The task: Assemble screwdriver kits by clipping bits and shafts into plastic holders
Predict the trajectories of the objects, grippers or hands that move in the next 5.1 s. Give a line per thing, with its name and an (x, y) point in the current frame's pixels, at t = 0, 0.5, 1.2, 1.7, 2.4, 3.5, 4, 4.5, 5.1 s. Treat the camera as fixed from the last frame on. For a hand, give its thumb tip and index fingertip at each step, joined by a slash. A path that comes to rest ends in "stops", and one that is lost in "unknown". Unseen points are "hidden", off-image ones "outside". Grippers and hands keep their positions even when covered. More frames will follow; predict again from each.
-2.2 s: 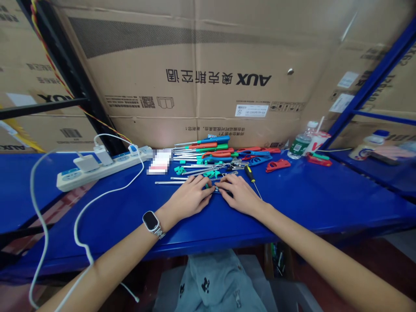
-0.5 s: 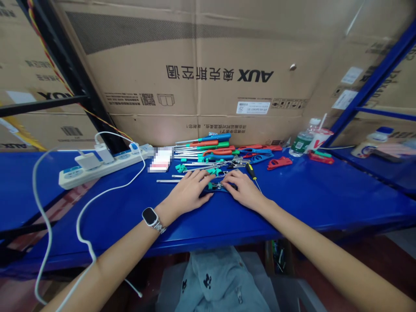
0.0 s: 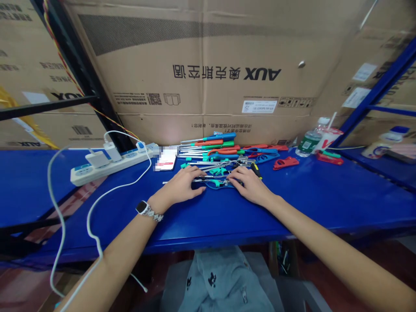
blue long-neck lighter body with metal tube: (212, 184) (203, 181) (203, 181) (214, 184) stops
blue plastic handle cover: hidden hidden hidden hidden hidden (254, 153) (261, 149) (258, 150) (230, 175)
left hand: (205, 187)/(207, 177) (191, 183)/(201, 181) (195, 182)/(204, 178) (203, 167)/(209, 169) (209, 166)/(213, 167) (234, 162)/(236, 164) (249, 151)/(253, 149) (248, 149)/(252, 148) (212, 175)/(219, 169)
right hand: (230, 180)/(226, 180) (208, 182)/(205, 181) (210, 182)/(204, 181) (227, 166)/(223, 168) (225, 169)/(223, 170) (256, 162)/(251, 161) (263, 153)/(261, 148) (262, 154)/(256, 152) (228, 180)/(225, 171)

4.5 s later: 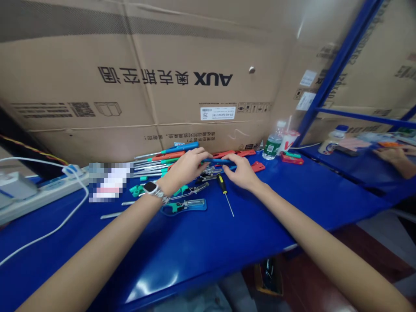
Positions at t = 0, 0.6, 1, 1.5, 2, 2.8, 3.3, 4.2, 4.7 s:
blue plastic handle cover: (220, 162) (186, 198) (183, 207) stops
left hand: (208, 163)/(213, 160) (164, 202)/(174, 191) (144, 196)/(158, 196) (160, 211)/(167, 200) (177, 216)/(178, 201) (178, 217)/(178, 202) stops
right hand: (225, 166)/(219, 163) (185, 204)/(182, 193) (185, 211)/(184, 201) stops

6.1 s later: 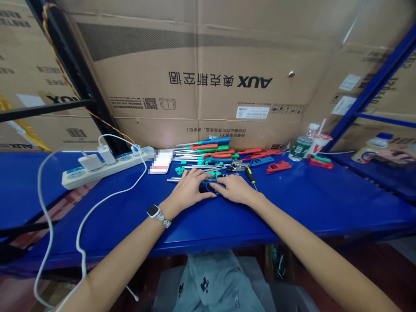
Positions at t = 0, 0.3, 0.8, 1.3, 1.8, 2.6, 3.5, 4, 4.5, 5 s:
blue long-neck lighter body with metal tube: (207, 185) (205, 177) (205, 178) (203, 176) (200, 173) (193, 171) (198, 174) (207, 172) (207, 172) (209, 168)
blue plastic handle cover: (216, 185) (213, 182) (212, 193) (211, 189) (202, 186) hidden hidden hidden (204, 176) (201, 172)
green plastic collar: hidden hidden hidden hidden hidden hidden (231, 158) (211, 169) (210, 170) (219, 163)
left hand: (216, 195)/(213, 177) (202, 166)/(192, 183) (208, 155)/(211, 170) (199, 149)/(200, 161) (202, 140)/(200, 153) (199, 171)/(197, 175) (199, 175)/(198, 177) (205, 180)/(205, 167) (208, 180)/(212, 161) (198, 177)/(197, 176)
right hand: (211, 185)/(215, 189) (211, 177)/(221, 187) (204, 175)/(208, 188) (204, 174)/(213, 190) (202, 180)/(206, 194) (205, 176)/(207, 175) (227, 155)/(230, 158) (205, 164)/(218, 175) (205, 164)/(216, 172) (220, 156)/(221, 160)

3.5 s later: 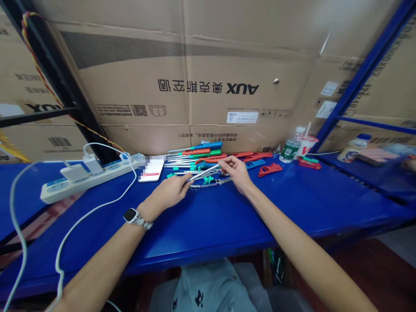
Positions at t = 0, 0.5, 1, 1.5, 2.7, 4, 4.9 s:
blue long-neck lighter body with metal tube: (190, 180) (199, 178) (199, 179) (201, 174) (207, 171) (208, 168) (210, 169)
green plastic collar: (223, 164) (203, 176) (201, 177) (210, 169) (219, 164) (220, 158) (220, 157)
left hand: (192, 181)/(190, 184) (197, 186)/(198, 173) (200, 186)/(204, 167) (190, 184)/(189, 183) (198, 183)/(193, 182) (204, 183)/(201, 191) (207, 182)/(204, 194)
right hand: (218, 161)/(221, 163) (196, 170)/(210, 181) (196, 171)/(208, 179) (210, 162)/(213, 166) (216, 159)/(219, 167) (206, 174)/(205, 173) (204, 167)/(207, 168)

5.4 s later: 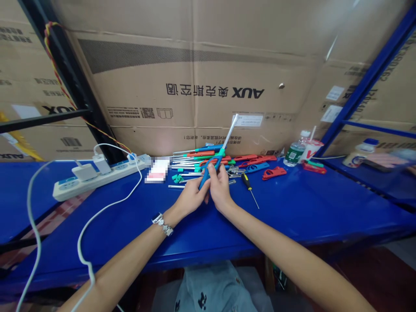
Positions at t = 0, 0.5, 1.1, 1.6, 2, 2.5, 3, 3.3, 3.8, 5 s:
blue long-neck lighter body with metal tube: (214, 166) (198, 170) (189, 177) (191, 174) (193, 174) (192, 174) (194, 179) (193, 190) (195, 199) (184, 201)
blue plastic handle cover: (207, 176) (207, 178) (198, 185) (203, 182) (207, 181) (201, 184) (202, 185) (206, 197) (214, 201) (198, 196)
black and yellow screwdriver: (248, 185) (248, 185) (248, 185) (248, 185) (248, 185) (248, 185) (248, 185) (248, 185) (246, 178) (219, 165)
green plastic collar: (221, 153) (193, 162) (188, 164) (184, 166) (181, 167) (184, 166) (184, 170) hidden hidden hidden
left hand: (215, 180)/(209, 193) (192, 160)/(194, 171) (184, 156)/(189, 171) (180, 154)/(188, 166) (199, 169)/(201, 170) (199, 167)/(200, 173) (200, 171)/(198, 184) (198, 203)/(202, 194) (212, 204)/(204, 203) (199, 201)/(197, 194)
right hand: (209, 163)/(209, 167) (199, 181)/(196, 177) (194, 189)/(187, 182) (201, 186)/(196, 180) (207, 185)/(199, 177) (200, 184)/(203, 197) (204, 184)/(206, 199) (202, 188)/(210, 203) (230, 178)/(231, 192) (208, 166)/(213, 165)

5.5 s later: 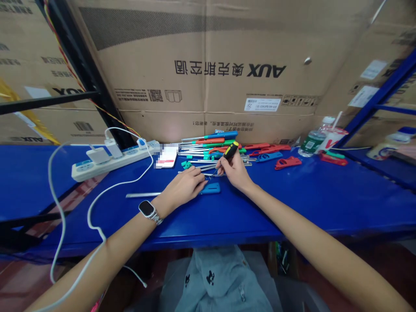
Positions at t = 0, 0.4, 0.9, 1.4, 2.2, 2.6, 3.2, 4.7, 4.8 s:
black and yellow screwdriver: (228, 155) (231, 153) (228, 156) (239, 153) stops
left hand: (208, 180)/(201, 187) (206, 180)/(201, 185) (206, 180)/(200, 185) (205, 180)/(199, 185) (205, 179)/(199, 185) (205, 179)/(199, 184) (205, 178)/(200, 182) (212, 181)/(211, 183) (213, 181)/(211, 183)
right hand: (219, 156)/(222, 153) (221, 156)/(225, 154) (217, 160)/(222, 158) (227, 154)/(234, 154) (227, 158)/(233, 156) (226, 159)/(232, 158) (227, 159)/(232, 158) (226, 154)/(233, 155) (224, 155)/(231, 154)

